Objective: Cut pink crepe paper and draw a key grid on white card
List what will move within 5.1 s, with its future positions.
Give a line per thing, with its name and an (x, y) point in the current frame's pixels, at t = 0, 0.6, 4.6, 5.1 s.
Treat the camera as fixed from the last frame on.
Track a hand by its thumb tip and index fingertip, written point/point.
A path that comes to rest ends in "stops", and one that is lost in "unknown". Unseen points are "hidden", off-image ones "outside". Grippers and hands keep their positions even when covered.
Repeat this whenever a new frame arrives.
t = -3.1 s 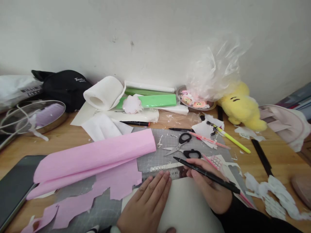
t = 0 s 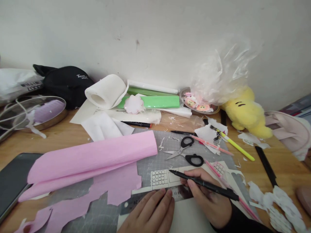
black marker pen: (204, 184) (206, 184) (212, 181) (215, 179)
right hand: (189, 179)/(184, 178) (191, 179)/(187, 179) (196, 176)/(191, 176) (199, 174)/(195, 175)

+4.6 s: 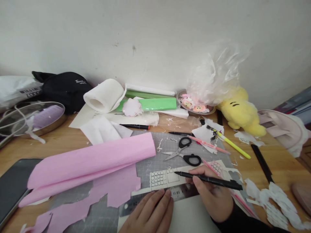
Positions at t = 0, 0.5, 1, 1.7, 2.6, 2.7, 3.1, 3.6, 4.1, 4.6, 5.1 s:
black marker pen: (208, 179) (211, 177) (213, 178) (208, 179) (203, 182) (202, 182) (202, 182) (202, 183) (201, 183) (209, 180) (212, 179)
steel ruler: (166, 195) hidden hidden (169, 186) stops
right hand: (194, 175)/(189, 176) (196, 173)/(193, 174) (197, 172)/(192, 172) (193, 174)/(190, 173) (189, 179)/(185, 178) (189, 179)/(185, 179) (189, 179)/(185, 179) (188, 180)/(185, 180) (188, 181)/(184, 180) (194, 176)/(192, 178) (197, 176)/(195, 177)

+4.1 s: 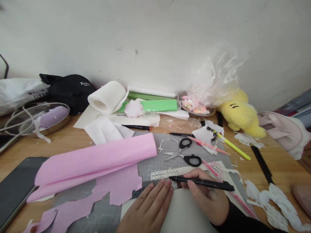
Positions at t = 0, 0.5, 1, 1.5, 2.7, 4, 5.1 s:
black marker pen: (201, 183) (209, 179) (212, 179) (203, 182) (203, 182) (205, 180) (206, 178)
left hand: (163, 208)/(174, 191) (163, 212)/(174, 192) (164, 213)/(174, 192) (169, 223)/(174, 197) (168, 220)/(173, 196) (164, 215)/(174, 196) (169, 220)/(173, 197)
right hand: (188, 180)/(185, 180) (194, 176)/(192, 178) (197, 175)/(195, 177) (189, 178)/(187, 178) (190, 180)/(187, 180) (191, 177)/(188, 176) (191, 175)/(189, 174)

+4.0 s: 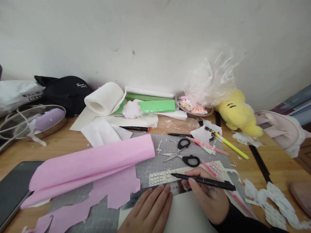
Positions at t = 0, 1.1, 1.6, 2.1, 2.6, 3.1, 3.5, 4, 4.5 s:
black marker pen: (203, 181) (204, 179) (207, 179) (206, 179) (208, 176) (209, 178) (208, 179) (205, 180) (205, 183)
left hand: (163, 218)/(172, 197) (167, 223)/(172, 198) (169, 226)/(172, 198) (164, 219)/(172, 198) (165, 220)/(172, 198) (164, 219)/(172, 197) (164, 217)/(174, 198) (165, 220)/(174, 199) (167, 223)/(174, 199)
right hand: (189, 178)/(186, 177) (190, 176)/(187, 175) (192, 174)/(190, 175) (192, 176)/(189, 177) (195, 172)/(192, 173) (195, 173)/(192, 173) (194, 174)/(191, 174) (191, 178)/(188, 177) (191, 181)/(187, 180)

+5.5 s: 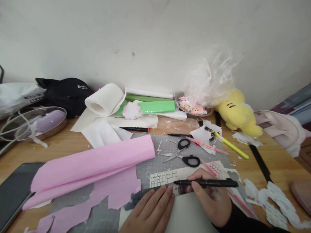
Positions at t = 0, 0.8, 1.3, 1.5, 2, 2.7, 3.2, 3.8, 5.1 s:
right hand: (192, 180)/(189, 183) (190, 180)/(188, 181) (187, 181)/(185, 181) (187, 183)/(184, 183) (189, 180)/(188, 182) (191, 179)/(189, 180) (189, 182)/(187, 182) (192, 177)/(190, 179) (194, 175)/(193, 177)

